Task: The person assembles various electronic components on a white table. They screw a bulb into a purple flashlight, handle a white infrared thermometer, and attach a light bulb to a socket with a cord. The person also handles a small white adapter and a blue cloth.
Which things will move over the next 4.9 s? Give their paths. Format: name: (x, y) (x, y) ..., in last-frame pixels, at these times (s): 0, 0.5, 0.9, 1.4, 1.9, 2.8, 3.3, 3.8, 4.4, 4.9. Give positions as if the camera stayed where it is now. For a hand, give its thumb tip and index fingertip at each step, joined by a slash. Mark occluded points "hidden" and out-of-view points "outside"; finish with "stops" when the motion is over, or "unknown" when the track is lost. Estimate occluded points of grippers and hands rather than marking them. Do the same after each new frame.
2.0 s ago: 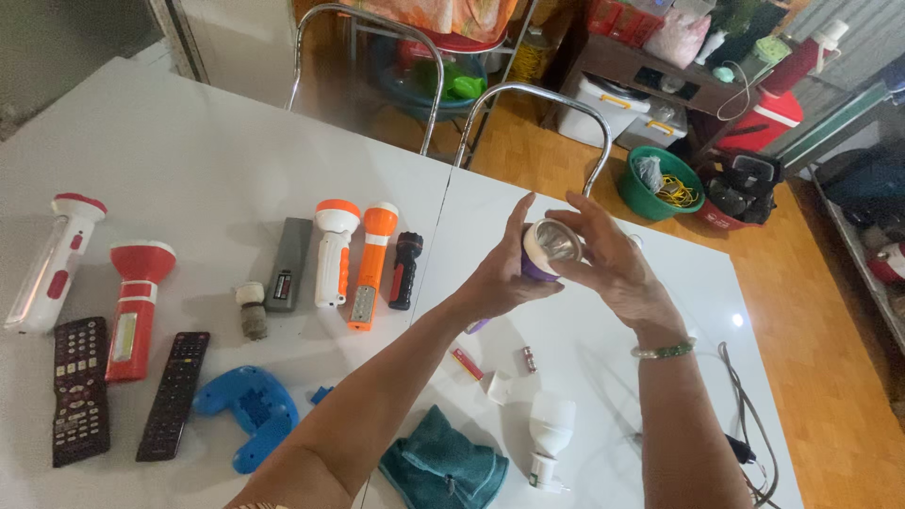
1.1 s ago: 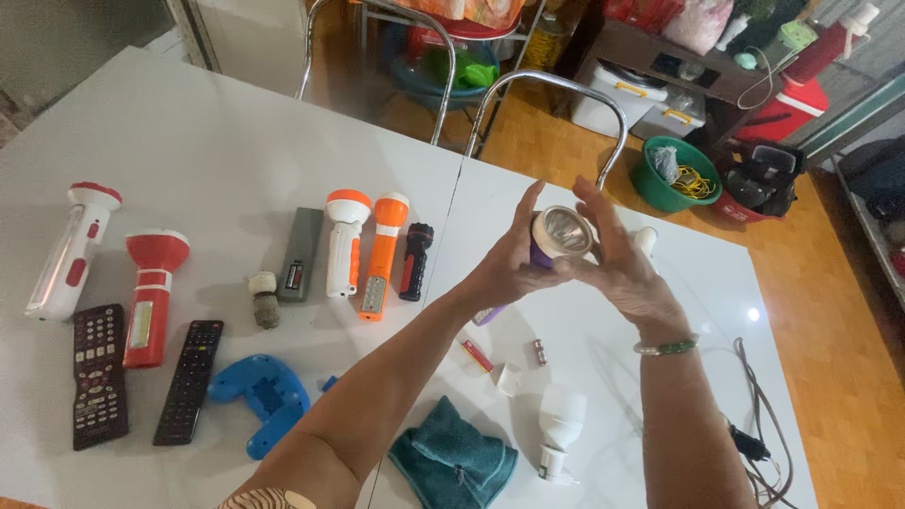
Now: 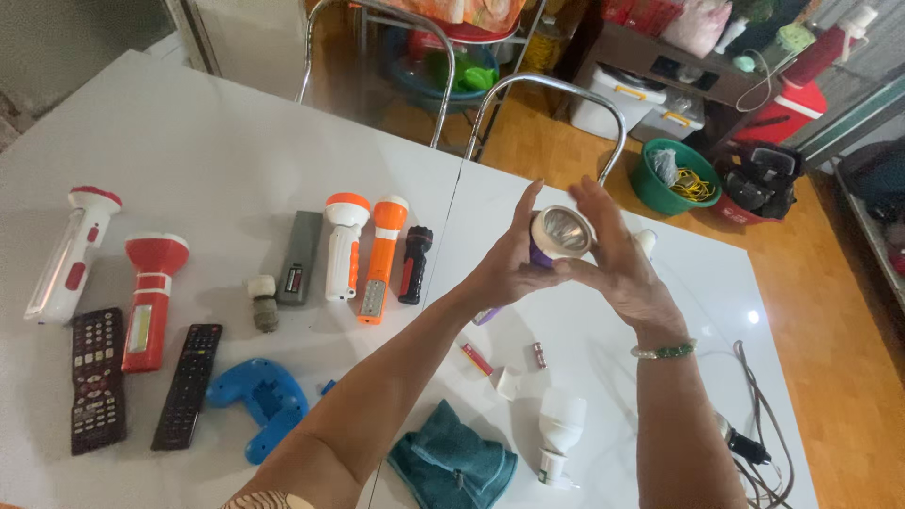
right hand: (558, 267)/(587, 182) (556, 271)/(591, 183) (537, 264)/(587, 193) (542, 271)/(594, 187) (536, 269)/(590, 190) (538, 254)/(577, 197) (541, 251)/(580, 186) (540, 252)/(577, 198) (535, 255)/(575, 200) (535, 241)/(567, 205)

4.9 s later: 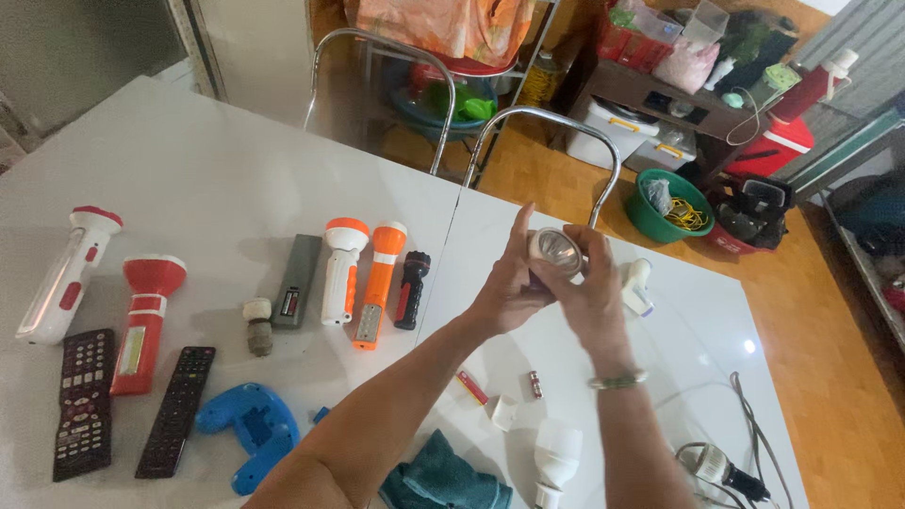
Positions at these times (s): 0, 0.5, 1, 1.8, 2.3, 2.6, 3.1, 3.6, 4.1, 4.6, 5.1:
purple flashlight: (547, 263) (540, 265) (528, 266) (514, 301) (508, 306) (508, 300) (500, 294) (463, 299) (450, 291) (446, 291) (459, 290)
left hand: (564, 298)/(526, 205) (558, 298)/(517, 198) (562, 272)/(512, 185) (574, 245)/(538, 217) (555, 241)/(533, 214) (556, 233)/(532, 221) (538, 228)/(523, 220) (469, 281)/(470, 281) (451, 270)/(441, 274) (452, 272)/(441, 277) (478, 344)/(455, 317)
right hand: (537, 265)/(567, 230) (544, 275)/(558, 223) (541, 291)/(591, 223) (491, 297)/(514, 283) (483, 302)/(496, 291) (486, 298)/(498, 290) (477, 292)/(487, 288) (462, 298)/(461, 291) (436, 293)/(444, 289) (437, 304)/(441, 295) (490, 345)/(493, 336)

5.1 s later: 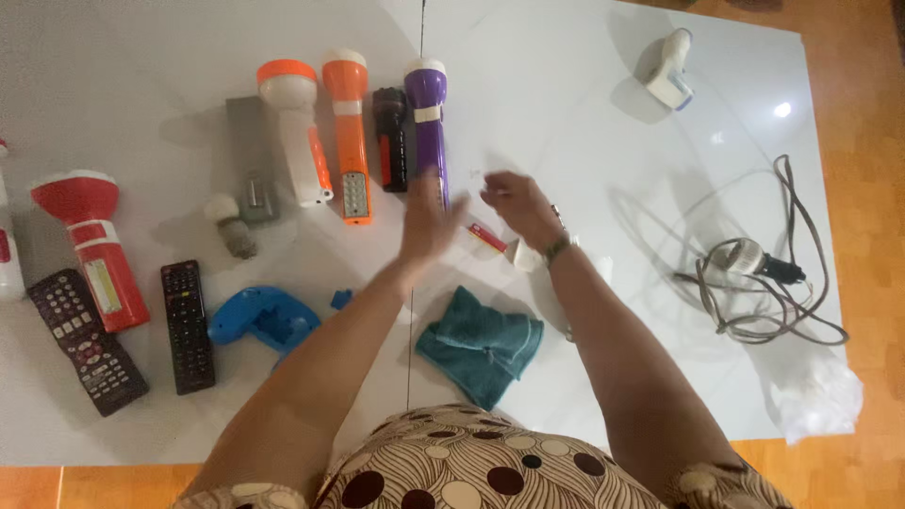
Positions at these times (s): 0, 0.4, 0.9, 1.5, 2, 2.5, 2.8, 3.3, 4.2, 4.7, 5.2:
white infrared thermometer: (669, 71) (669, 71) (669, 71) (669, 71) (669, 71) (669, 71) (639, 58) (691, 52) (680, 115) (640, 123) (642, 135)
teal cloth: (478, 345) (473, 340) (419, 275) (388, 284) stops
white light bulb with plug socket: (586, 280) (586, 280) (586, 280) (581, 272) (523, 249) (521, 266) stops
left hand: (468, 196)/(438, 170) (500, 375)/(519, 331) (438, 271)/(441, 239) (590, 266)/(552, 242) (545, 239)/(501, 228) (543, 215)/(509, 172) (551, 193)/(528, 160) (566, 152)/(547, 133) (585, 151)/(578, 93) (580, 153)/(560, 117) (536, 152)/(548, 116)
right hand: (483, 193)/(485, 183) (505, 259)/(525, 231) (496, 261)/(497, 247) (574, 279)/(606, 264) (520, 259)/(535, 235) (602, 127)/(635, 102) (589, 116)/(619, 91) (655, 92)/(643, 89) (711, 99)/(644, 91) (685, 94)/(634, 82) (647, 97)/(621, 62)

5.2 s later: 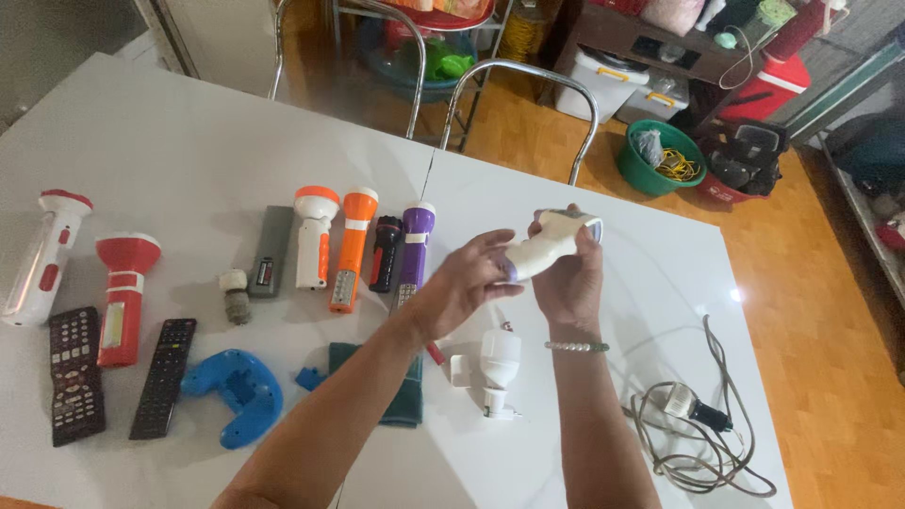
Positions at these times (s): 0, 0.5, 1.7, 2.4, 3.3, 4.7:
white infrared thermometer: (549, 243) (509, 226) (522, 205) (518, 207) (512, 209) (526, 228)
left hand: (499, 258)/(513, 237) (513, 219)/(529, 238) (501, 227)/(510, 232) (509, 249)/(503, 245) (503, 271)/(487, 240) (503, 290)/(501, 260)
right hand: (584, 233)/(569, 208) (550, 239)/(547, 207) (521, 268)/(518, 252) (503, 282)/(494, 269) (516, 260)/(505, 254) (501, 256)/(489, 267)

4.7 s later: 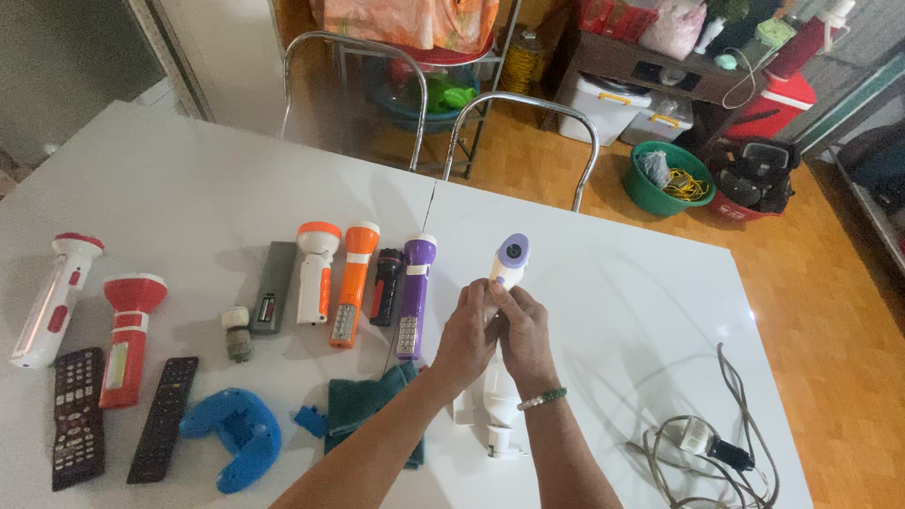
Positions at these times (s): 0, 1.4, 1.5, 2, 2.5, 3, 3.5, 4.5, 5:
white infrared thermometer: (505, 276) (542, 279) (543, 279) (527, 287) (526, 286) (526, 286) (526, 281) (497, 284) (442, 289)
left hand: (503, 319)/(501, 289) (516, 326)/(490, 282) (518, 326)/(494, 288) (531, 315)/(504, 288) (544, 308)/(511, 270) (541, 305)/(520, 267) (539, 299)/(523, 262) (509, 304)/(499, 270) (446, 298)/(459, 306)
right hand: (500, 285)/(489, 295) (550, 265)/(520, 255) (553, 266)/(523, 256) (552, 269)/(507, 268) (543, 268)/(507, 268) (538, 271)/(512, 275) (540, 270)/(511, 275) (518, 263)/(478, 270) (452, 295)/(446, 297)

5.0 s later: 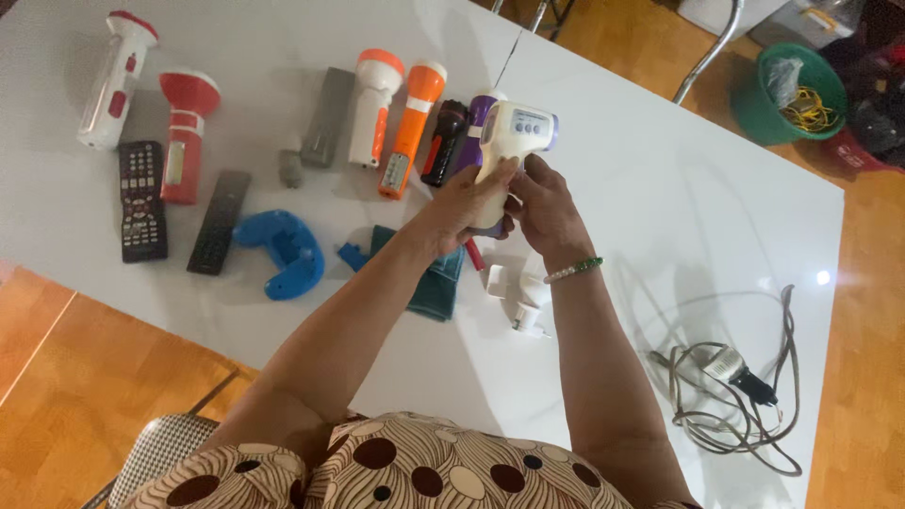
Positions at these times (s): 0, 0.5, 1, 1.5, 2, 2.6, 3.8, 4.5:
white infrared thermometer: (505, 156) (424, 127) (419, 131) (503, 152) (471, 147) (429, 132) (288, 138) (309, 173)
white light bulb with plug socket: (532, 298) (532, 298) (532, 298) (563, 315) (550, 323) stops
small red and silver battery: (573, 238) (573, 238) (573, 238) (573, 238) (567, 237) (430, 178) (317, 259) hidden
left hand: (509, 164)/(518, 178) (429, 128)/(444, 138) (433, 135)/(428, 128) (518, 163)/(517, 171) (482, 156)/(486, 160) (416, 122)/(450, 134) (301, 129)/(318, 134) (321, 167)/(335, 169)
right hand: (513, 166)/(504, 168) (470, 264)/(483, 247) (505, 249)/(531, 222) (550, 288)/(590, 272) (558, 246)/(573, 237) (532, 188)/(539, 180) (412, 222)/(412, 224) (415, 303)/(432, 287)

